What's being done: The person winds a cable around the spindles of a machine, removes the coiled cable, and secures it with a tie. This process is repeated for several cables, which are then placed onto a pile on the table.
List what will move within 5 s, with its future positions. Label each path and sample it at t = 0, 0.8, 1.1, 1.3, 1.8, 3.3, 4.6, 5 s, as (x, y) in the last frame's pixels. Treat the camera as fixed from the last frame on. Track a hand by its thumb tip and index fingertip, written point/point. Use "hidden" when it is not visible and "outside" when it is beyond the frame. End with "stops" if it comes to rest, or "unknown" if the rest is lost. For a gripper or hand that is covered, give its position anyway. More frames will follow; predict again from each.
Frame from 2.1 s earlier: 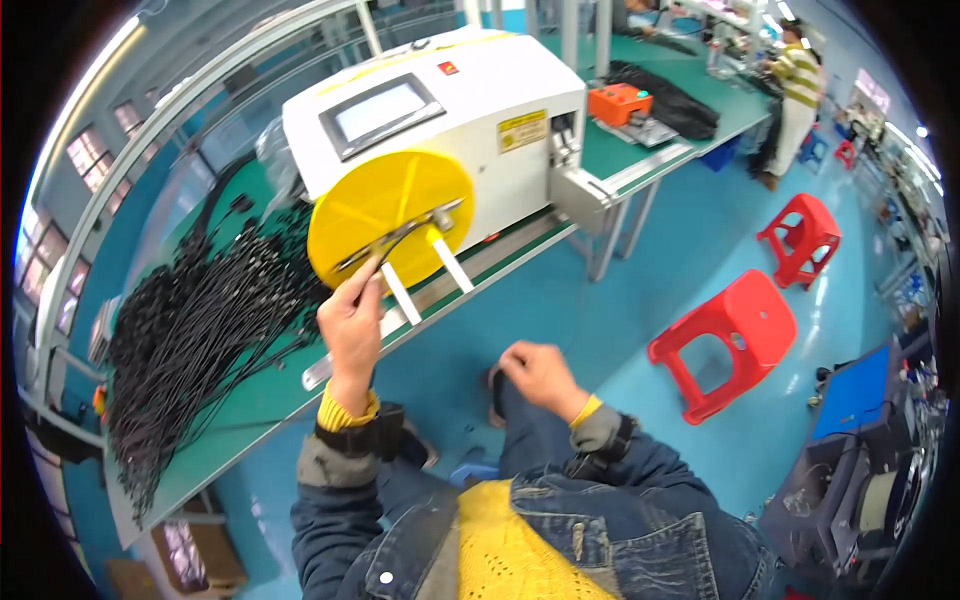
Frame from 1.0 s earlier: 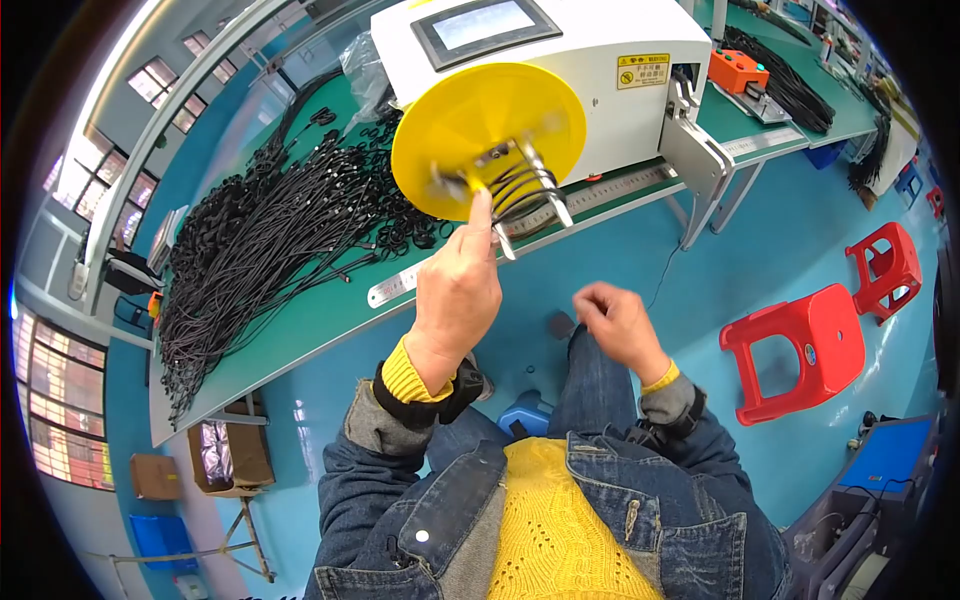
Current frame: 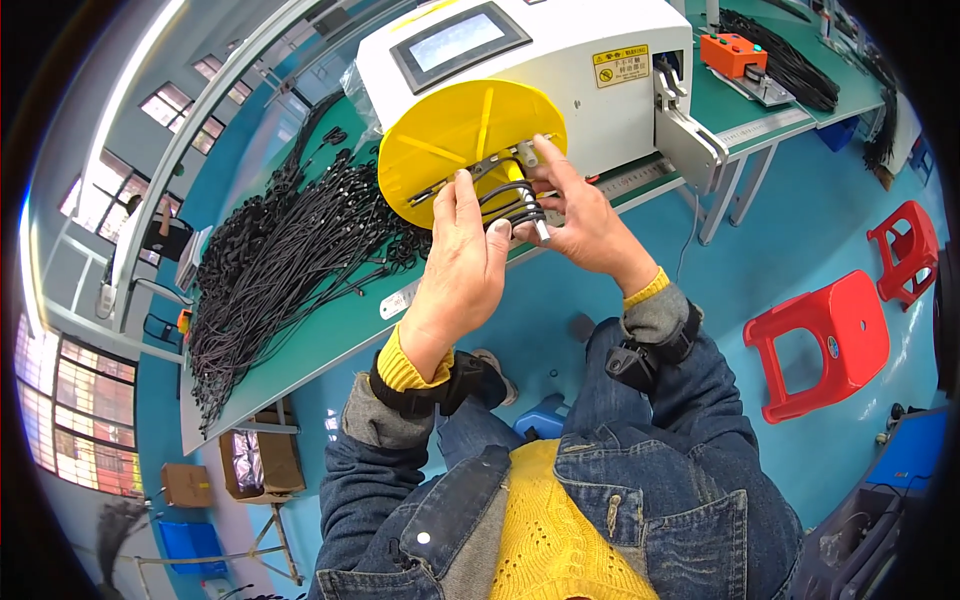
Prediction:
black cable: (510, 204) (587, 274) (525, 342) (499, 378) (505, 397) (430, 367) (475, 388) (482, 377)
left hand: (499, 227)/(462, 181) (550, 292)/(532, 282) (535, 374)/(520, 358) (495, 358)/(512, 368) (521, 418)/(528, 426) (447, 371)/(452, 366) (491, 412)/(499, 395) (508, 399)/(509, 394)
right hand: (513, 233)/(534, 148) (548, 267)/(559, 248) (531, 339)/(535, 324) (505, 366)/(507, 351) (511, 395)/(506, 393) (453, 244)/(461, 239) (487, 398)/(486, 388) (467, 384)/(485, 365)

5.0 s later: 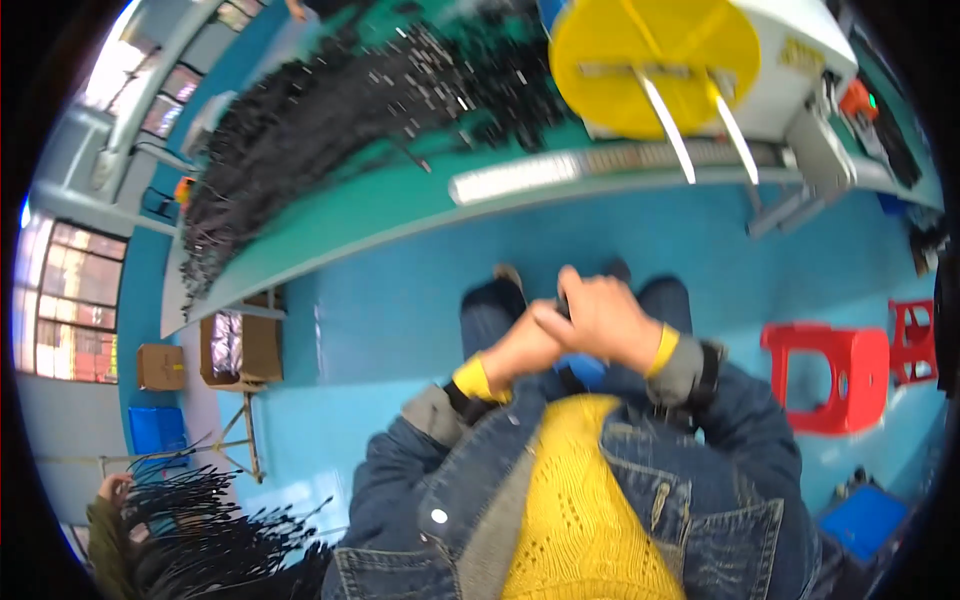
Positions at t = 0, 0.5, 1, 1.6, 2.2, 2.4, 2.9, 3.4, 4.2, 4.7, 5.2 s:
black cable: (562, 304) (410, 78) hidden hidden hidden hidden hidden hidden hidden hidden hidden
black cable: hidden hidden (384, 171) (373, 240) (519, 302) (539, 281) (655, 89) (646, 87) (688, 133) (722, 128) (695, 128)
left hand: (585, 337)/(584, 331) (399, 98)/(410, 104) (382, 176)/(378, 170) (393, 232)/(392, 223) (614, 318)/(616, 308) (671, 272)/(667, 273) (635, 98)/(639, 93) (620, 105)/(622, 96) (639, 165)/(639, 131) (705, 167)/(718, 114) (681, 150)/(658, 82)
right hand: (547, 309)/(569, 291) (583, 331)/(587, 339) (585, 344)/(588, 348) (621, 297)/(635, 246) (713, 281)/(709, 266) (771, 255)/(781, 238) (714, 115)/(717, 106) (712, 245)/(711, 242) (673, 295)/(672, 296) (722, 196)/(737, 174) (697, 168)/(723, 88)

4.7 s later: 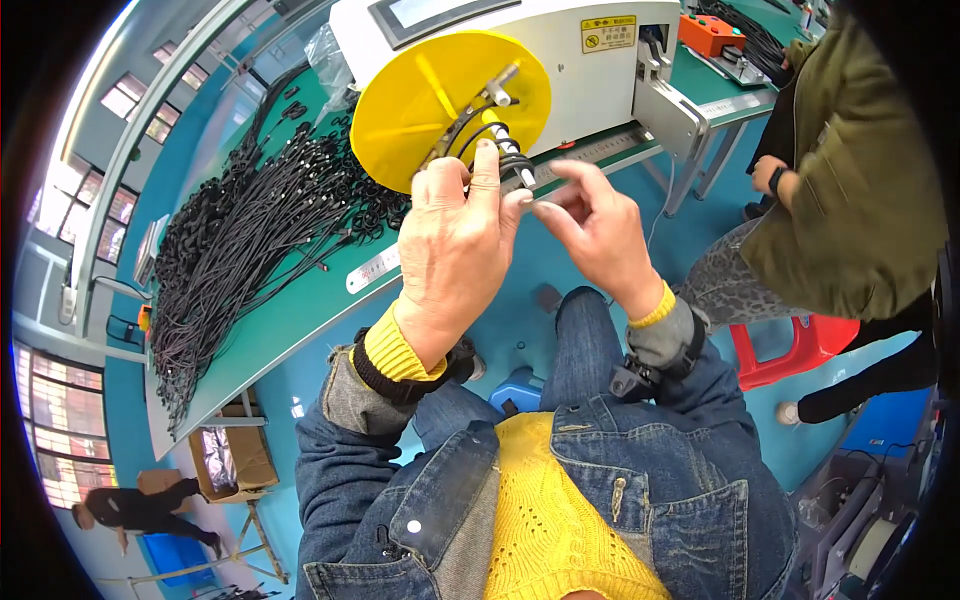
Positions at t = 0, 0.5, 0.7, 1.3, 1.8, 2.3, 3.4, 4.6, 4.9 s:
black cable: (498, 156) (490, 163) (511, 151) (512, 192) (482, 324) (461, 346) (478, 372) (371, 343) (313, 274)
left hand: (497, 197)/(488, 147) (476, 191)/(440, 142) (490, 183)/(466, 142) (493, 206)/(482, 193) (484, 334)/(473, 324) (441, 314)/(471, 322) (495, 386)/(501, 387) (388, 332)/(393, 338) (333, 264)/(339, 269)
right hand: (542, 209)/(553, 182) (505, 197)/(518, 109) (513, 200)/(515, 111) (507, 204)/(534, 176) (494, 332)/(506, 309) (468, 327)/(467, 314) (481, 363)/(475, 358) (366, 217)/(376, 216) (361, 231)/(372, 225)

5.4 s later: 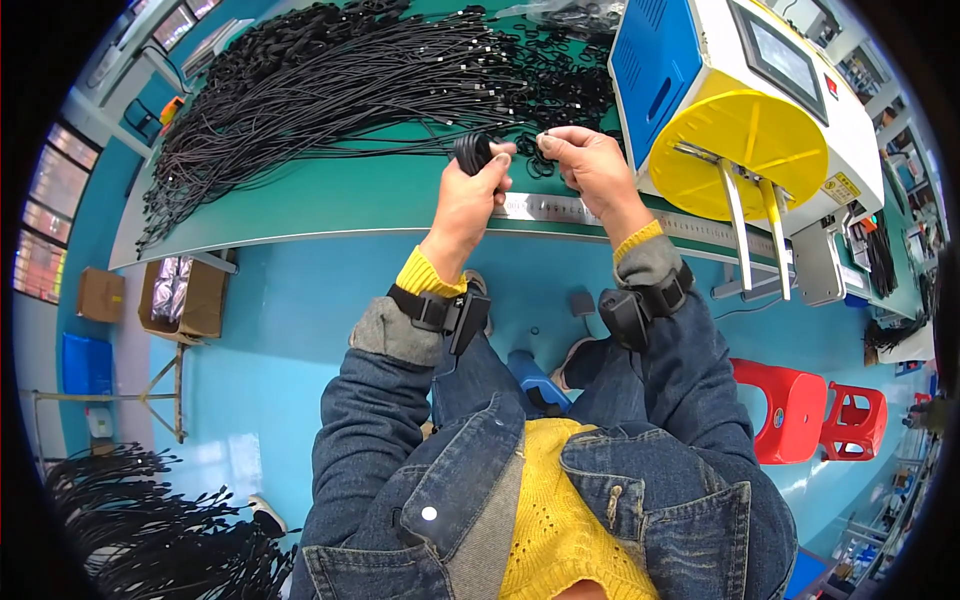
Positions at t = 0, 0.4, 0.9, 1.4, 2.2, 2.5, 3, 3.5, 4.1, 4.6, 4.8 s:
black cable: (473, 153) (459, 182) (489, 127) (517, 271) (549, 330) (559, 342) (486, 163) (404, 6) hidden hidden hidden
black cable: hidden hidden hidden hidden hidden hidden hidden hidden (340, 132) (341, 107) (305, 37)
small black ring tie: (542, 144) (574, 194) (584, 249) (555, 293) (581, 309) hidden hidden hidden hidden hidden hidden
left hand: (504, 153)/(508, 157) (500, 194)/(498, 192) (517, 151)/(514, 147) (548, 289)/(548, 283) (563, 364)/(564, 353) (564, 379)/(566, 360) (575, 368)/(572, 351) (407, 37)/(419, 42) (337, 131)/(332, 133) (337, 107)/(332, 109) (306, 42)/(304, 47)
right hand: (541, 137)/(540, 140) (595, 207)/(579, 204) (589, 250)/(580, 250) (561, 286)/(549, 290) (589, 328)/(569, 297) (561, 349)/(545, 322) (538, 325)/(557, 310) (568, 360)/(568, 365) (561, 371)/(562, 374) (573, 377)/(574, 381) (573, 374)/(572, 379)

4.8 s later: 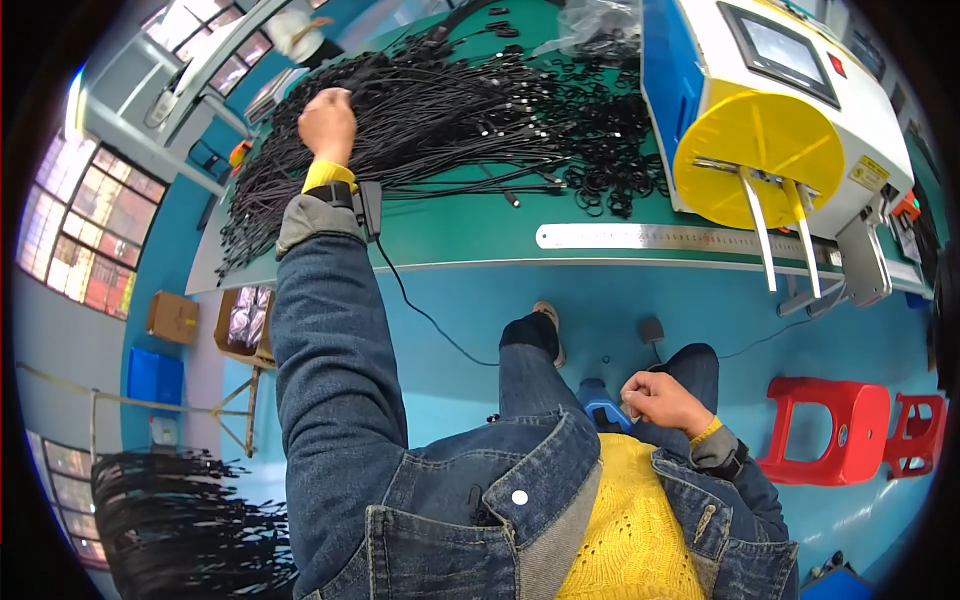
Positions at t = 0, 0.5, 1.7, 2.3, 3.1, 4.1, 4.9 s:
black cable: (354, 96) (358, 215) (734, 288) (740, 171) (760, 209) (794, 255) (770, 242)
left hand: (356, 100)/(355, 105) (361, 231)/(361, 227) (721, 295)/(733, 285) (718, 184)/(717, 174) (723, 220)/(731, 197) (773, 273)/(797, 231) (763, 262)/(766, 197)
right hand: (627, 395)/(627, 401) (640, 379)/(663, 328) (813, 325)/(828, 312) (782, 206)/(784, 200) (719, 369)/(715, 368) (772, 291)/(780, 282) (763, 268)/(794, 199)

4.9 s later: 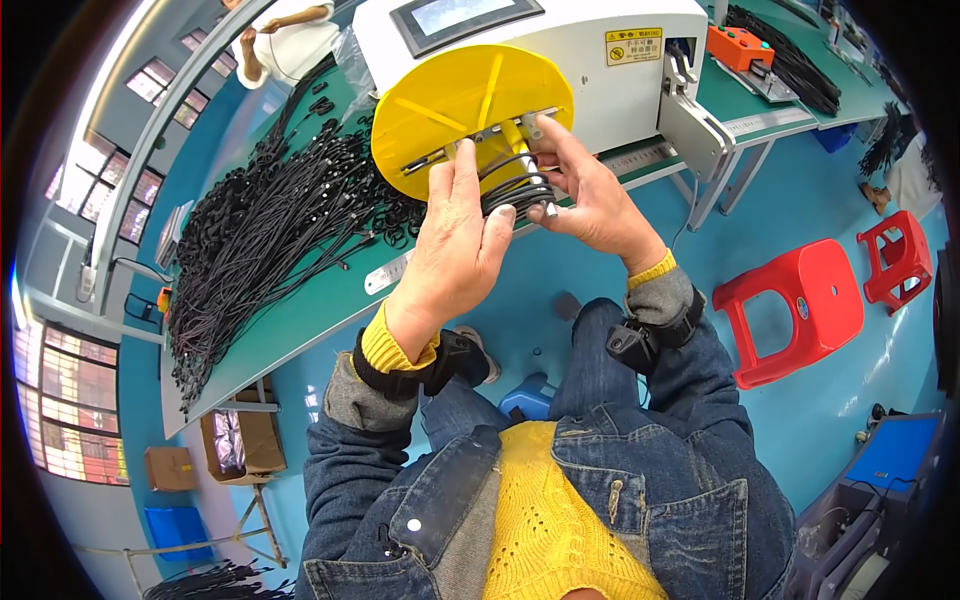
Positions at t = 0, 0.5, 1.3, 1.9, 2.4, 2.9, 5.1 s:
black cable: (514, 189) (552, 241) (505, 378) (503, 380) (481, 379) (396, 335) (288, 212)
left hand: (506, 213)/(478, 156) (537, 266)/(510, 256) (520, 355)/(526, 382) (515, 383)/(515, 404) (497, 393)/(497, 399) (417, 334)/(420, 337) (317, 249)/(317, 247)
right hand: (524, 215)/(535, 131) (548, 248)/(558, 213) (515, 368)/(519, 356) (512, 373)/(507, 370) (487, 372)/(476, 362) (397, 238)/(399, 230) (506, 401)/(514, 398)

